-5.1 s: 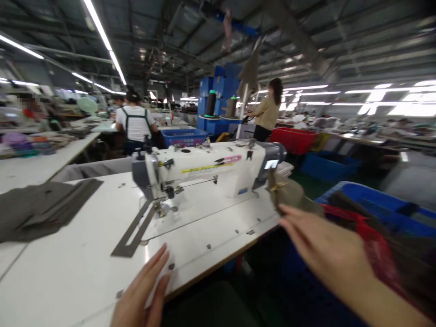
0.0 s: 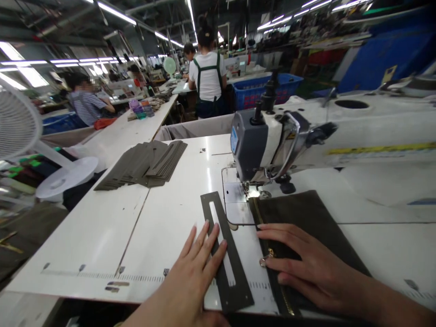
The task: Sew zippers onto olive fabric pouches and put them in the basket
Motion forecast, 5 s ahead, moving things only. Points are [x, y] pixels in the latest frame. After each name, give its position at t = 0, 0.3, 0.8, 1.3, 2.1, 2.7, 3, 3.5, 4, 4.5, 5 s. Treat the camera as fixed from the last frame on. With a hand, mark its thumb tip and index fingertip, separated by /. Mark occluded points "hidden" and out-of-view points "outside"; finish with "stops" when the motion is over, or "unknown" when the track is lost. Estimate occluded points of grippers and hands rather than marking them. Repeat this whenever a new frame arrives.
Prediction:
olive fabric pouch with gold zipper: [307, 245] [308, 248] [308, 248] [308, 251] [311, 242] [313, 246] [309, 248] [304, 245] [300, 226] [299, 219] [299, 220]
slotted olive zipper frame patch: [224, 245] [225, 253] [228, 239] [263, 266] [257, 246] [257, 249] [256, 250] [259, 251] [260, 240] [262, 234] [261, 235]
left hand: [229, 320]/[231, 241] [221, 313]/[229, 250] [208, 225]/[222, 218] [252, 234]/[259, 225] [247, 228]/[260, 210] [248, 227]/[257, 217] [250, 230]/[257, 220] [250, 232]/[254, 221] [252, 210]/[254, 205] stops
right hand: [282, 273]/[266, 264] [278, 270]/[265, 263] [270, 234]/[259, 212] [274, 243]/[256, 217] [266, 240]/[253, 209] [266, 237]/[258, 209] [273, 240]/[256, 214] [273, 244]/[256, 217] [273, 221]/[256, 198] stops

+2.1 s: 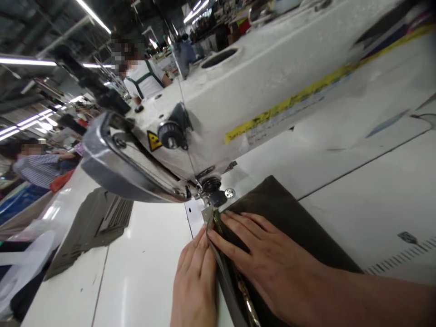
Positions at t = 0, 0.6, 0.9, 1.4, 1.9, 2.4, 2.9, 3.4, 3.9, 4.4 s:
olive fabric pouch with gold zipper: [286, 245] [291, 248] [285, 257] [278, 257] [266, 232] [262, 224] [263, 225] [264, 229] [265, 222] [267, 238]
slotted olive zipper frame patch: [234, 277] [237, 278] [237, 281] [241, 280] [238, 262] [237, 253] [237, 254] [239, 253] [237, 243] [225, 239]
left hand: [212, 262]/[217, 233] [212, 262]/[221, 238] [215, 265]/[223, 241] [218, 264]/[223, 242] [214, 231]/[218, 220] [214, 234]/[219, 219] [215, 234]/[219, 218] [214, 229]/[217, 219] [211, 221]/[217, 218] [219, 264]/[225, 246]
right hand: [242, 262]/[210, 234] [238, 262]/[219, 228] [247, 262]/[217, 237] [250, 263]/[217, 242] [241, 233]/[210, 217] [241, 232]/[208, 216] [241, 233]/[208, 215] [240, 233]/[213, 217] [236, 227]/[214, 216] outside/[238, 308]

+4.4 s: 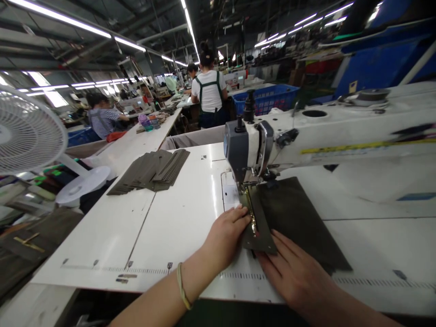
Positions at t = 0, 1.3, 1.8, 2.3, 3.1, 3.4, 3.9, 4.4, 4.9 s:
olive fabric pouch with gold zipper: [293, 221] [286, 198] [283, 194] [279, 197] [282, 197] [282, 196] [280, 200] [285, 196] [280, 189]
slotted olive zipper frame patch: [253, 216] [253, 198] [251, 192] [252, 197] [255, 194] [255, 193] [253, 197] [251, 194] [251, 188]
left hand: [246, 228]/[254, 219] [247, 202]/[248, 203] [243, 211]/[248, 201] [242, 214]/[250, 204] [250, 211]/[254, 208] [251, 213]/[256, 209] [243, 219]/[251, 203] [251, 217]/[252, 214] [249, 204]/[249, 204]
right hand: [270, 264]/[255, 254] [262, 222]/[251, 221] [250, 209]/[250, 198] [260, 192]/[257, 196] [258, 187]/[260, 191] [259, 188]/[263, 191] [261, 207]/[257, 204] [265, 219]/[253, 216] [260, 205]/[252, 208]

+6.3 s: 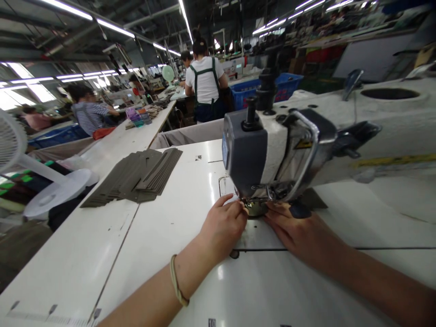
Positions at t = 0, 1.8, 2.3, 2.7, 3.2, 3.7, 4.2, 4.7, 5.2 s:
olive fabric pouch with gold zipper: [286, 198] [337, 298] [321, 259] [315, 268] [320, 254] [323, 254] [321, 250] [318, 246] [314, 244]
slotted olive zipper frame patch: [253, 200] [318, 240] [296, 209] [306, 224] [309, 209] [310, 208] [311, 206] [306, 201] [307, 202]
left hand: [244, 214]/[246, 216] [300, 320]/[302, 293] [337, 302]/[333, 264] [245, 224]/[250, 218] [242, 214]/[246, 215] [249, 221]/[251, 218] [251, 219]/[251, 220] [249, 215]/[248, 217] [248, 214]/[247, 217]

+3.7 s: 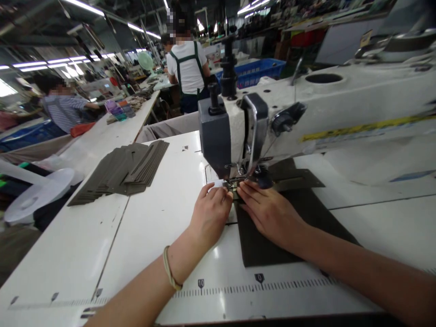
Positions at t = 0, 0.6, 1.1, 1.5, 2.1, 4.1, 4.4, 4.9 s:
olive fabric pouch with gold zipper: [286, 218] [286, 216] [284, 213] [281, 211] [275, 235] [284, 239] [289, 236] [291, 229]
slotted olive zipper frame patch: [278, 183] [279, 181] [275, 178] [276, 178] [261, 200] [246, 237] [246, 236] [251, 234]
left hand: [230, 200]/[232, 198] [231, 198]/[232, 199] [230, 195]/[230, 198] [229, 195]/[229, 197] [221, 216]/[226, 213] [232, 236]/[235, 237] [234, 220]/[238, 211] [235, 218]/[237, 219]
right hand: [245, 202]/[236, 191] [243, 202]/[235, 191] [241, 198]/[233, 187] [241, 198]/[234, 191] [290, 214]/[273, 200] [302, 202]/[286, 191] [303, 189]/[286, 188] [280, 172]/[288, 177]

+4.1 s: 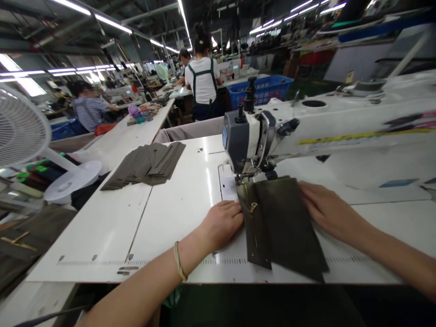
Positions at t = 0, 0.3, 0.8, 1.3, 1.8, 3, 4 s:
olive fabric pouch with gold zipper: [286, 223] [290, 221] [293, 218] [289, 214] [290, 214] [283, 201] [280, 189]
slotted olive zipper frame patch: [254, 221] [254, 221] [258, 220] [257, 219] [260, 220] [256, 206] [252, 190]
left hand: [243, 217]/[245, 220] [244, 207]/[248, 201] [245, 205]/[246, 207] [241, 200]/[249, 195] [248, 201]/[251, 199] [248, 204]/[251, 203] [246, 204]/[251, 199]
right hand: [303, 195]/[289, 187] [304, 184]/[290, 184] [285, 172]/[292, 177] [256, 200]/[248, 189] [258, 200]/[249, 189] [257, 203]/[249, 190] [259, 218]/[249, 204]

